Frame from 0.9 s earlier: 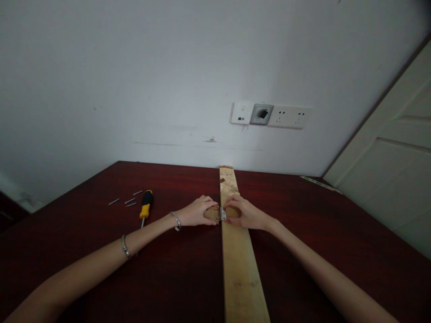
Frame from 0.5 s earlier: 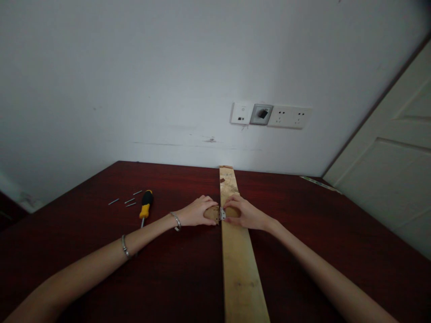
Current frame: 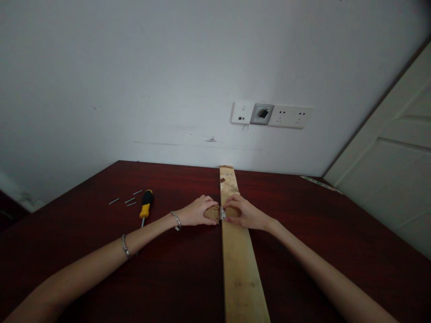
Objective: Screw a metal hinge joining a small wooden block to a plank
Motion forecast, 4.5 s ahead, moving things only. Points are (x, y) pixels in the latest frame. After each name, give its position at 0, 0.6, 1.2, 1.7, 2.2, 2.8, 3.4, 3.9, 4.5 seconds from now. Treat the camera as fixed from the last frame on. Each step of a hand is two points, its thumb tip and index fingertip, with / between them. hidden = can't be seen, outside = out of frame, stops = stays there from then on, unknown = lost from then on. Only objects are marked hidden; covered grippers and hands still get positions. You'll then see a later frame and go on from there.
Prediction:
silver screw: (131, 205) (131, 205) (131, 205) (131, 205) (131, 205) (131, 204) (177, 188) (219, 197) (222, 201)
left hand: (216, 226)/(220, 207) (216, 227)/(220, 207) (214, 215)/(218, 197) (165, 173)/(167, 172) (131, 205)/(131, 206) (131, 205)/(129, 208) (176, 190)/(175, 191) (219, 200)/(217, 201) (221, 203)/(220, 204)
right hand: (227, 221)/(223, 211) (228, 221)/(223, 210) (231, 207)/(227, 203) (233, 202)/(228, 201) (231, 206)/(227, 204) (232, 207)/(227, 205) (232, 204)/(227, 202) (227, 197)/(223, 194) (222, 203)/(221, 200)

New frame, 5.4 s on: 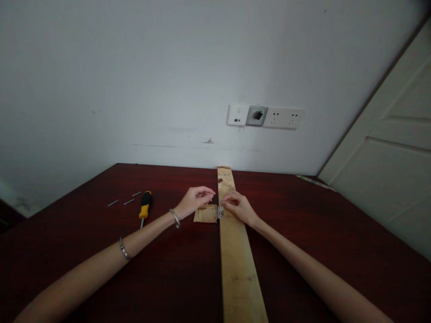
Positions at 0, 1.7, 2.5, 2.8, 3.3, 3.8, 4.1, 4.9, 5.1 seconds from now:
silver screw: (112, 203) (112, 203) (112, 203) (117, 198) (123, 192) (199, 184) (213, 191) (219, 204) (220, 207)
left hand: (214, 197)/(215, 196) (192, 181)/(194, 179) unknown
right hand: (223, 203)/(223, 203) (226, 206)/(221, 201) (226, 206)/(222, 206) (226, 206)/(222, 206) (225, 205)/(222, 205) (225, 201)/(222, 200) (223, 198)/(220, 194) (219, 204)/(220, 204) (222, 205)/(222, 206)

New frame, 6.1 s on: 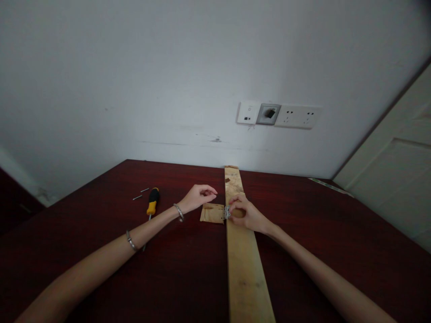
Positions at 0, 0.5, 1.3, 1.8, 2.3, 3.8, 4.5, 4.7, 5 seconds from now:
silver screw: (145, 189) (145, 189) (145, 189) (145, 190) (171, 173) (233, 198) stops
left hand: (216, 197)/(216, 195) (212, 190)/(213, 188) (138, 193)/(139, 194) (141, 193)/(140, 193) (168, 178)/(169, 178) (218, 215)/(221, 204) (218, 227)/(217, 209) stops
right hand: (231, 218)/(230, 216) (236, 214)/(230, 208) (235, 213)/(229, 211) (234, 212)/(230, 212) (235, 202)/(231, 201) stops

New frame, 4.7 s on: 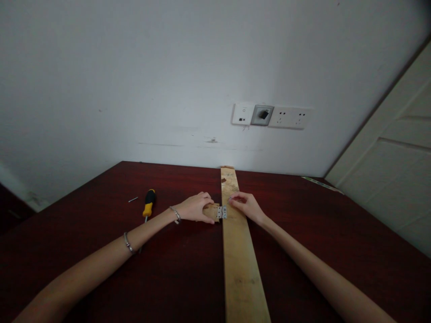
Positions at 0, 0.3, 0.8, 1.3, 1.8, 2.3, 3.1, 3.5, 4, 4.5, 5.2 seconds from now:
silver screw: (230, 199) (230, 199) (221, 202) (219, 206) stops
right hand: (230, 201)/(230, 201) (229, 201)/(229, 201) (222, 202)/(221, 202) (221, 204)/(220, 205) (221, 205)/(219, 206) (221, 207)/(218, 207) (221, 207)/(218, 207) (221, 207)/(218, 207) (221, 207)/(218, 207) (221, 207)/(218, 207) (225, 197)/(221, 198)

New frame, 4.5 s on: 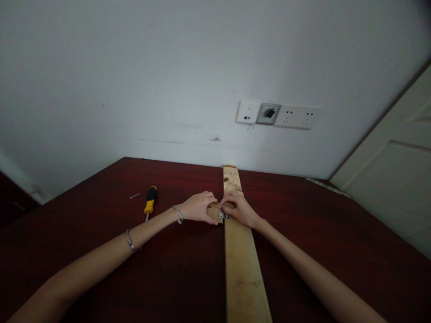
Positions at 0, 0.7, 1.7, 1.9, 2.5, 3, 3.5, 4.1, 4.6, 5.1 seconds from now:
silver screw: (135, 196) (135, 196) (135, 196) (135, 196) (133, 196) (136, 195) (194, 181) (225, 188) (226, 193) (224, 201)
left hand: (217, 226)/(217, 207) (217, 227)/(219, 207) (212, 201)/(213, 192) (194, 185)/(194, 183) (131, 197)/(130, 196) (131, 196)/(132, 196) (192, 183)/(192, 184) (224, 191)/(224, 192) (226, 198)/(226, 194) (214, 228)/(219, 203)
right hand: (223, 207)/(220, 206) (227, 197)/(223, 197) (227, 198)/(223, 199) (227, 197)/(224, 200) (226, 199)/(223, 203) (225, 199)/(223, 203) (228, 194)/(224, 196) (229, 190)/(227, 189) (226, 193)/(228, 193) (225, 198)/(227, 200)

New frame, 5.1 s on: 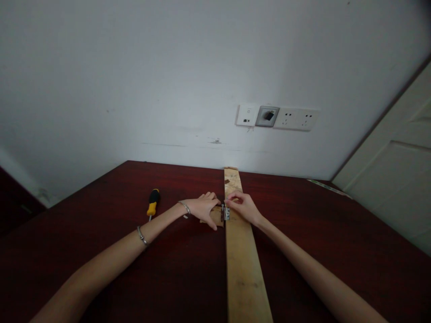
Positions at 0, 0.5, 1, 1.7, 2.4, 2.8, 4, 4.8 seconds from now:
silver screw: (225, 203) (222, 211) (222, 212) (222, 213) (222, 210) (222, 212) hidden hidden
left hand: (215, 230)/(220, 205) (217, 227)/(218, 208) (218, 227)/(218, 208) (219, 227)/(217, 207) (218, 227)/(217, 207) (218, 227)/(218, 207) (218, 228)/(220, 205) (172, 194)/(162, 190)
right hand: (226, 200)/(227, 202) (222, 209)/(223, 209) (221, 212)/(222, 212) (222, 218)/(222, 217) (226, 209)/(222, 205) (223, 209)/(221, 208) (241, 200)/(236, 196) (239, 203)/(238, 190)

